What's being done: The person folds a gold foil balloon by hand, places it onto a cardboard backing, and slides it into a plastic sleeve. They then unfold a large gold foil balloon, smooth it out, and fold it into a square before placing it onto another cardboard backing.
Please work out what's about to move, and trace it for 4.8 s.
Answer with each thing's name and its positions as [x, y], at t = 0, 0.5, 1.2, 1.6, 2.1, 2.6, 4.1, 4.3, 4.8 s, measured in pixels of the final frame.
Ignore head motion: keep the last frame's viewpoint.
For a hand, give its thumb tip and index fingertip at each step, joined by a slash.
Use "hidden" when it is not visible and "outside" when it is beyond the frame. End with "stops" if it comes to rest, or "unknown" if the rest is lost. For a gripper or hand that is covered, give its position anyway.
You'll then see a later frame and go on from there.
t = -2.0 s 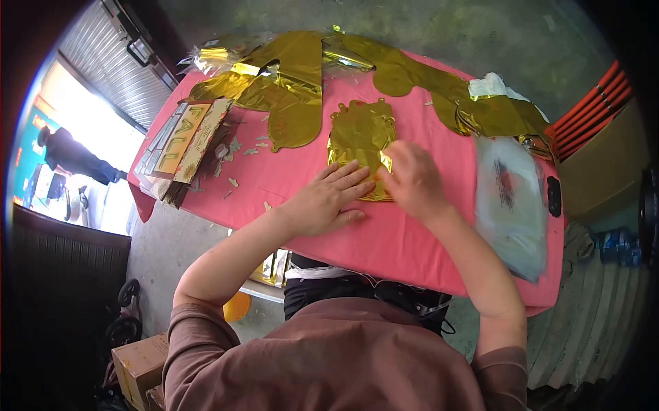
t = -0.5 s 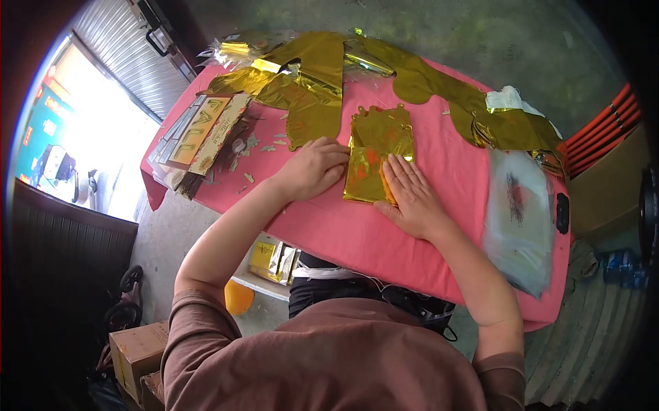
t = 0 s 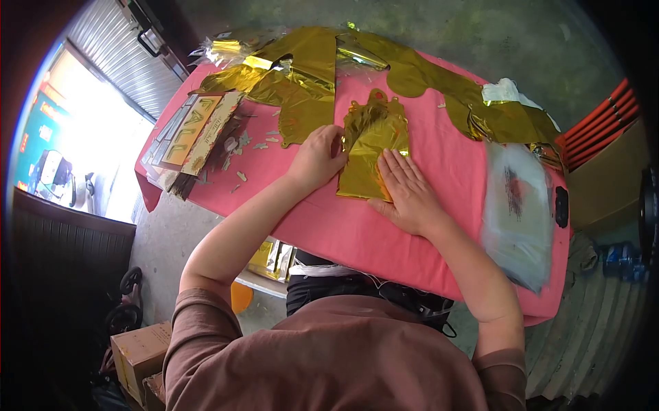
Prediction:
gold foil balloon: [373, 148] [373, 149] [378, 155] [376, 166] [376, 171] [377, 172] [381, 205] stops
left hand: [344, 154]/[339, 141] [347, 141]/[335, 137] [346, 144]/[339, 145] [344, 155]/[337, 153] [342, 160]/[342, 155] [346, 153]/[344, 156] [362, 202]/[375, 177] [368, 215]/[382, 190] [370, 216]/[378, 198]
right hand: [371, 200]/[386, 155] [371, 201]/[384, 156] [401, 161]/[408, 143] [404, 160]/[406, 159] [406, 169]/[404, 165] [405, 168]/[403, 166] [411, 187]/[412, 185] [414, 184]/[414, 185] [428, 166]/[422, 156]

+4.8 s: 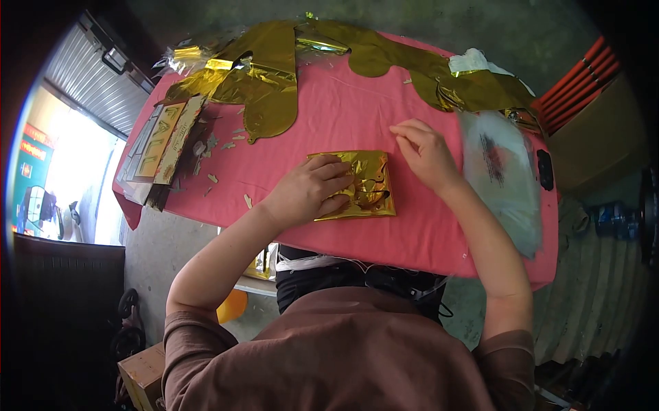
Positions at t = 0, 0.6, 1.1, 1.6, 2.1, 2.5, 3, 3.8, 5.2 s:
gold foil balloon: [355, 185] [353, 187] [344, 184] [335, 186] [338, 186] [338, 186] [338, 183] [379, 149] [367, 158]
left hand: [344, 200]/[350, 180] [341, 202]/[352, 180] [339, 218]/[348, 175] [292, 163]/[297, 149] [325, 159]/[322, 146] [326, 158]/[316, 152] [319, 164]/[312, 164] [353, 189]/[357, 182] [154, 133]/[150, 130]
right hand: [397, 141]/[390, 132] [359, 189]/[353, 151] [351, 184]/[350, 144] [345, 192]/[349, 148] [342, 192]/[348, 149] [341, 195]/[349, 148] [342, 193]/[350, 144] [398, 131]/[382, 137] [392, 146]/[384, 147]

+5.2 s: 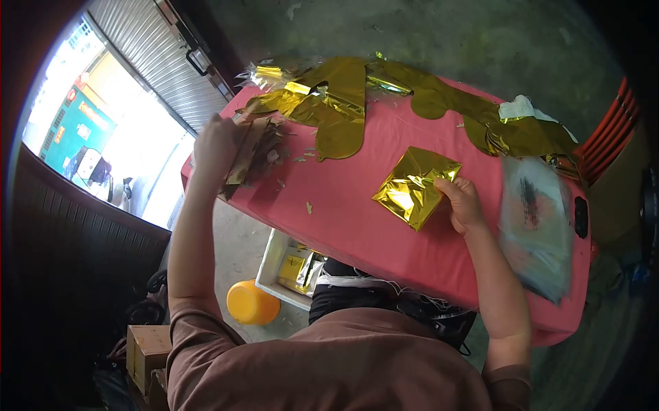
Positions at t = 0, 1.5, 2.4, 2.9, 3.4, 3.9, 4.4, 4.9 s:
gold foil balloon: [416, 187] [430, 170] [414, 180] [432, 166] [449, 152] [398, 201] [413, 209] [412, 209]
cardboard backing card: [235, 149] [396, 206] [394, 217] [395, 213] stops
small cardboard punch-out scrap: hidden [367, 179] [330, 174] [311, 172] stops
left hand: [240, 132]/[235, 129] [367, 178]/[369, 184] [361, 194]/[363, 186] [278, 157]/[279, 154] [400, 205]/[408, 200] [353, 183]/[355, 177] [409, 230]/[418, 194] [411, 232]/[418, 195]
right hand: [438, 180]/[431, 179] [459, 166]/[454, 169] [435, 180]/[430, 183] [457, 169]/[453, 169] [477, 161]/[469, 151] [428, 185]/[428, 195] [425, 199]/[425, 201] [425, 213]/[435, 180]

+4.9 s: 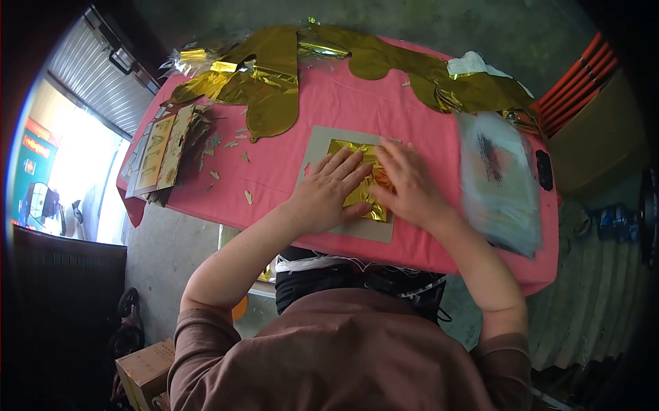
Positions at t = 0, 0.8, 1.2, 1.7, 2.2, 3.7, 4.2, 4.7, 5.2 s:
gold foil balloon: [362, 180] [360, 180] [367, 180] [387, 176] hidden [377, 159] [379, 174] [377, 175] hidden
clear plastic sleeve: hidden hidden hidden hidden hidden [510, 187] [369, 116] [269, 168] [273, 167]
left hand: [365, 205]/[368, 163] [353, 213]/[358, 162] [358, 211]/[360, 162] unknown
right hand: [378, 182]/[385, 145] [379, 226]/[380, 147] [399, 212]/[408, 147] [388, 184]/[397, 149] unknown

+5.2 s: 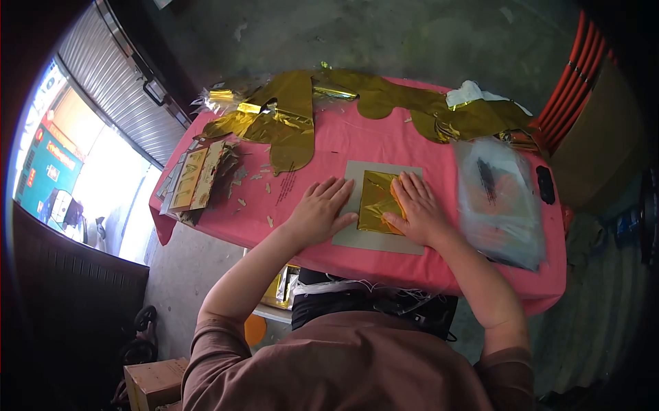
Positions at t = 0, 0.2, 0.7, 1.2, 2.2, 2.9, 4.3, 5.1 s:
clear plastic sleeve: [291, 195] [295, 195] [288, 196] [287, 196] [291, 193] [291, 196] [316, 194] [317, 193]
left hand: [353, 216]/[349, 182] [360, 227]/[353, 190] [330, 195]/[321, 189] [327, 189]/[326, 182] [335, 188]/[331, 182] [334, 213]/[324, 213] [365, 189]/[357, 176] [369, 191]/[366, 181]

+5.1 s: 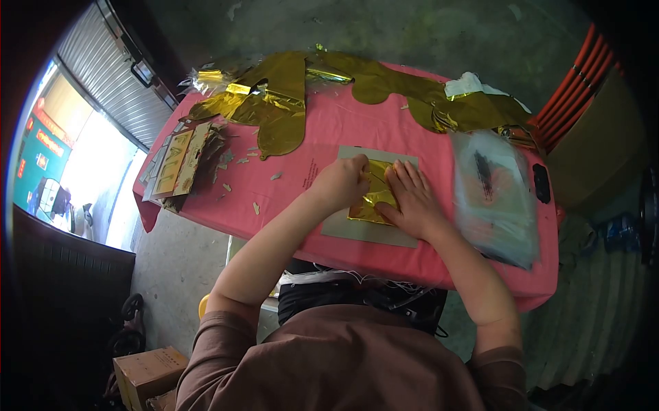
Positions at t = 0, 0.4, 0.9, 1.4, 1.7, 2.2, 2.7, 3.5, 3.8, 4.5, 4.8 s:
gold foil balloon: [375, 192] [375, 192] [386, 194] [385, 193] [381, 193] [362, 191] [330, 185] [327, 187] [326, 187] [349, 191] [346, 194]
cardboard backing card: [372, 197] [372, 197] [375, 197] [377, 197] [373, 195] [349, 193] [321, 189] [319, 188] [319, 189] [345, 189] [344, 191]
clear plastic sleeve: [307, 179] [308, 179] [310, 179] [309, 181] [309, 180] [313, 184] [316, 187] [318, 187] [319, 189] [346, 190] [344, 192]
left hand: [361, 179]/[359, 168] [363, 205]/[366, 172] [364, 206]/[369, 172] stops

